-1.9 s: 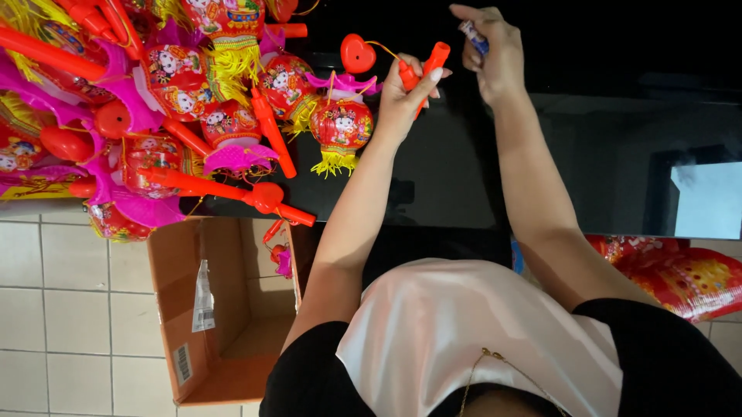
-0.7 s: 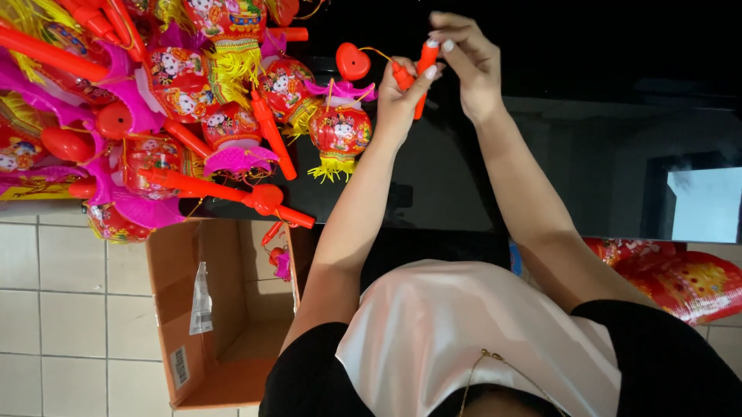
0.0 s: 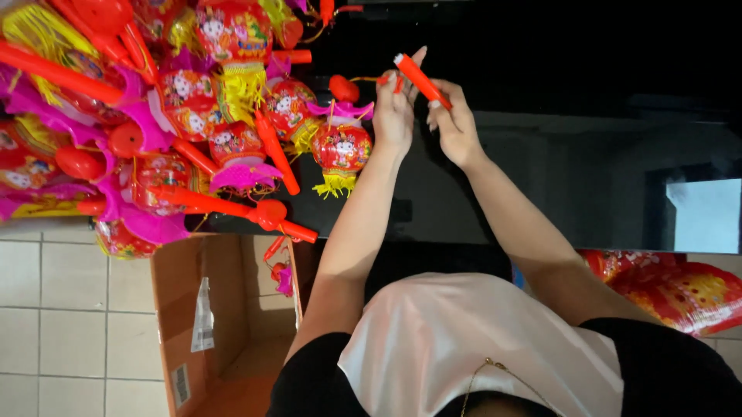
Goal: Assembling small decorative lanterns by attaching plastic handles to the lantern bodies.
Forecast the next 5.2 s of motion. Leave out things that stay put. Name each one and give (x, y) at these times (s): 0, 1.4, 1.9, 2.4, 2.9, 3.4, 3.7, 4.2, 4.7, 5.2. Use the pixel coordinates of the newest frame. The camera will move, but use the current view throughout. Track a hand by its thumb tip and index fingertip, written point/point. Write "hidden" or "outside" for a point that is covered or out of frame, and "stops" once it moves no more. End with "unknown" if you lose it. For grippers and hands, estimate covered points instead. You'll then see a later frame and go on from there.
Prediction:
red plastic tube handle: (423, 82) (434, 98) (430, 101) (434, 101) (436, 100) (436, 102) (441, 107) (448, 107) (448, 108) (449, 117)
left hand: (395, 76)/(399, 82) (412, 78)/(416, 61) (410, 79)/(410, 75) (406, 77)/(410, 64) (410, 78)/(416, 56) (417, 81)/(415, 61) (419, 82)/(419, 59) (423, 85)/(420, 60) (427, 87)/(421, 63) (428, 90)/(427, 63)
right hand: (437, 100)/(431, 83) (447, 109)/(437, 114) (444, 117)/(434, 114) (442, 117)/(446, 98) (446, 114)/(438, 117) (450, 114)/(442, 112) (435, 122)/(447, 109) (445, 111)/(450, 97) (446, 114)/(450, 97) (456, 104)/(445, 113)

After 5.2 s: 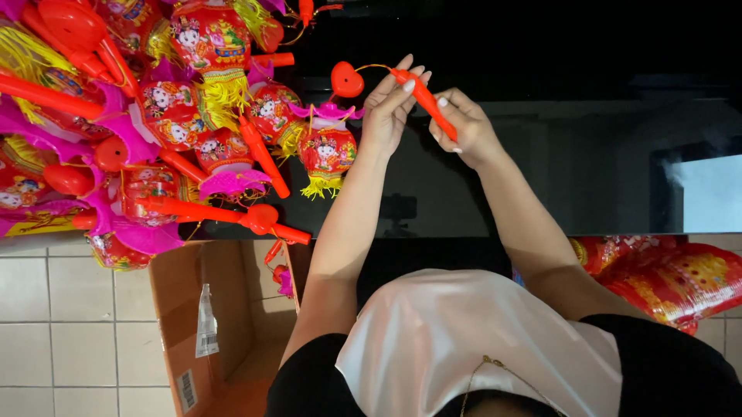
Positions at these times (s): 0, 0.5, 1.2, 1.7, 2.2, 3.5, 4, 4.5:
red plastic tube handle: (435, 111) (441, 119) (438, 117) (438, 119) (438, 120) (447, 123) (440, 117) (452, 115)
left hand: (412, 86)/(410, 58) (416, 90)/(414, 60) (417, 93)/(418, 62) (419, 92)/(419, 62) (416, 88)/(419, 65) (422, 93)/(427, 66) (421, 90)/(427, 71) (429, 98)/(434, 68)
right hand: (440, 98)/(430, 107) (439, 96)/(424, 116) (430, 108)/(436, 90) (426, 116)/(430, 97) (442, 95)/(421, 114) (449, 98)/(422, 112) (429, 108)/(428, 106) (456, 96)/(427, 112)

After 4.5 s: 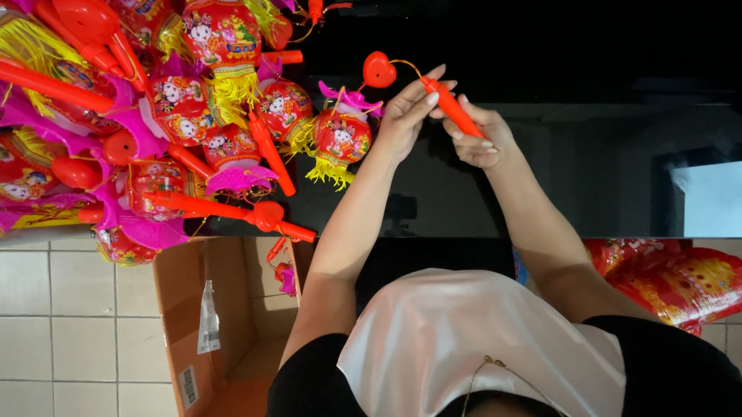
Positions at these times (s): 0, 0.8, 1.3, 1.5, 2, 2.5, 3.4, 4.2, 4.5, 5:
small red lantern with magenta top and yellow tassel: (342, 136) (341, 133) (342, 134) (340, 132) (349, 118) (387, 98) (411, 111) (408, 116) (409, 150) (426, 181)
red plastic tube handle: (459, 116) (449, 125) (449, 118) (448, 102) (451, 97) (454, 90) (454, 105) (453, 116) (459, 154) (475, 184)
left hand: (436, 99)/(441, 69) (432, 96)/(433, 68) (440, 92)/(435, 69) (437, 91)/(428, 64) (414, 125)/(390, 85) (404, 106)/(373, 77) (394, 115)/(404, 94) (373, 98)/(412, 108) (371, 133)/(407, 143) (390, 179)/(412, 166)
right hand: (463, 98)/(433, 113) (448, 106)/(431, 117) (442, 104)/(436, 108) (439, 105)/(444, 95) (447, 102)/(447, 82) (457, 93)/(441, 104) (459, 87)/(447, 111) (468, 96)/(447, 110) (471, 131)/(447, 143) (488, 170)/(468, 177)

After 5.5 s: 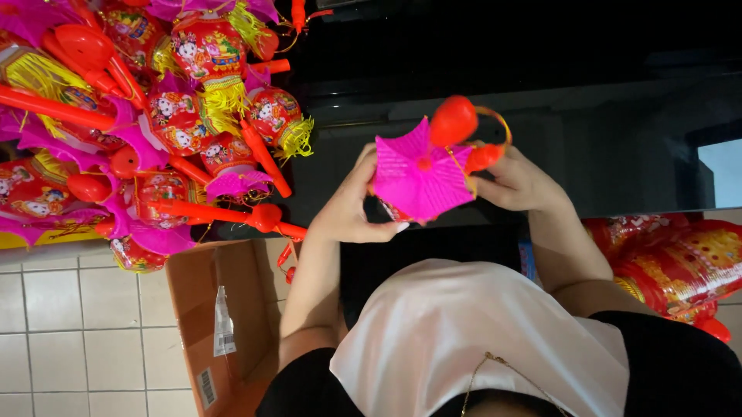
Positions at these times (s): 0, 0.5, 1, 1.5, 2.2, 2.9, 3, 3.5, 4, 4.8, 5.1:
small red lantern with magenta top and yellow tassel: (417, 180) (399, 166) (418, 165) (409, 123) (405, 110) (407, 115) (413, 112) (397, 116) (361, 112) (343, 70) (343, 70)
red plastic tube handle: (483, 158) (445, 149) (448, 120) (445, 121) (452, 119) (451, 125) (451, 122) (443, 125) (448, 117) (448, 92) (444, 101)
left hand: (406, 230)/(404, 155) (386, 201)/(403, 197) (409, 192)/(397, 132) (379, 142)/(388, 121) (378, 128)/(386, 108) (379, 138)/(389, 110) (384, 133)/(391, 111) (386, 132)/(387, 108) (358, 115)/(342, 100) (426, 62)/(433, 63) (418, 70)/(433, 62)
right hand: (461, 179)/(456, 173) (451, 200)/(437, 179) (462, 154)/(450, 130) (440, 112)/(430, 110) (432, 108)/(432, 102) (437, 115)/(423, 107) (438, 104)/(424, 104) (430, 106)/(420, 101) (438, 86)/(422, 84) (455, 70)/(440, 90) (437, 82)/(428, 89)

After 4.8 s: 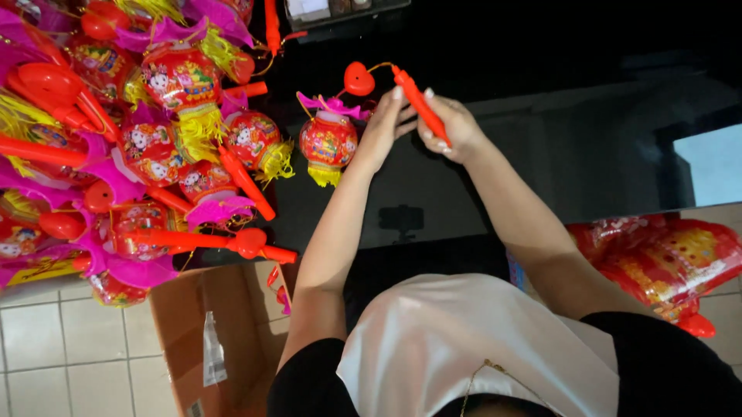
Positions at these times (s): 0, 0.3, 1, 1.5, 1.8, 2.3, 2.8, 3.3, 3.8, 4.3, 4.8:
red plastic tube handle: (425, 112) (422, 123) (420, 132) (401, 113) (408, 112) (403, 113) (392, 129) (374, 160) (361, 78) (367, 123) (360, 114)
left hand: (400, 88)/(408, 86) (394, 95)/(408, 86) (401, 106)/(409, 92) (371, 100)/(376, 84) (371, 101)/(375, 84) (362, 90)/(368, 82) (345, 88)/(358, 86) (347, 85)/(363, 79) (356, 83)/(378, 85) (350, 86)/(366, 80) (342, 89)/(355, 72)
right hand: (430, 92)/(418, 111) (413, 105)/(405, 112) (409, 114)/(397, 121) (414, 114)/(413, 134) (410, 119)/(411, 121) (408, 123)/(414, 117) (393, 139)/(398, 126) (366, 174)/(371, 155) (357, 67)/(355, 59) (357, 128)/(355, 97) (361, 126)/(363, 112)

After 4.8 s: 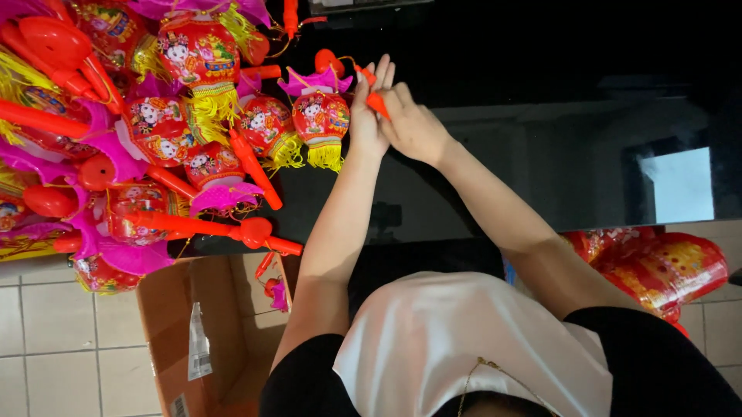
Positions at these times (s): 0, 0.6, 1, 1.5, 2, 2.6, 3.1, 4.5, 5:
red plastic tube handle: (379, 105) (385, 27) (378, 27) (459, 96) (437, 116) (413, 104) (423, 115) (427, 106) (426, 107)
left hand: (362, 78)/(373, 62) (359, 73)/(373, 59) (367, 70)/(376, 62) (392, 77)/(394, 65) (398, 85)/(399, 78) (385, 79)/(388, 74) (394, 83)/(392, 75) (402, 86)/(398, 68) (400, 84)/(395, 69)
right hand: (380, 118)/(382, 103) (383, 40)/(389, 13) (375, 36)/(381, 5) (438, 93)/(443, 70) (422, 121)/(428, 107) (417, 117)/(419, 119) (420, 120)/(425, 113) (424, 110)/(434, 103) (419, 112)/(433, 100)

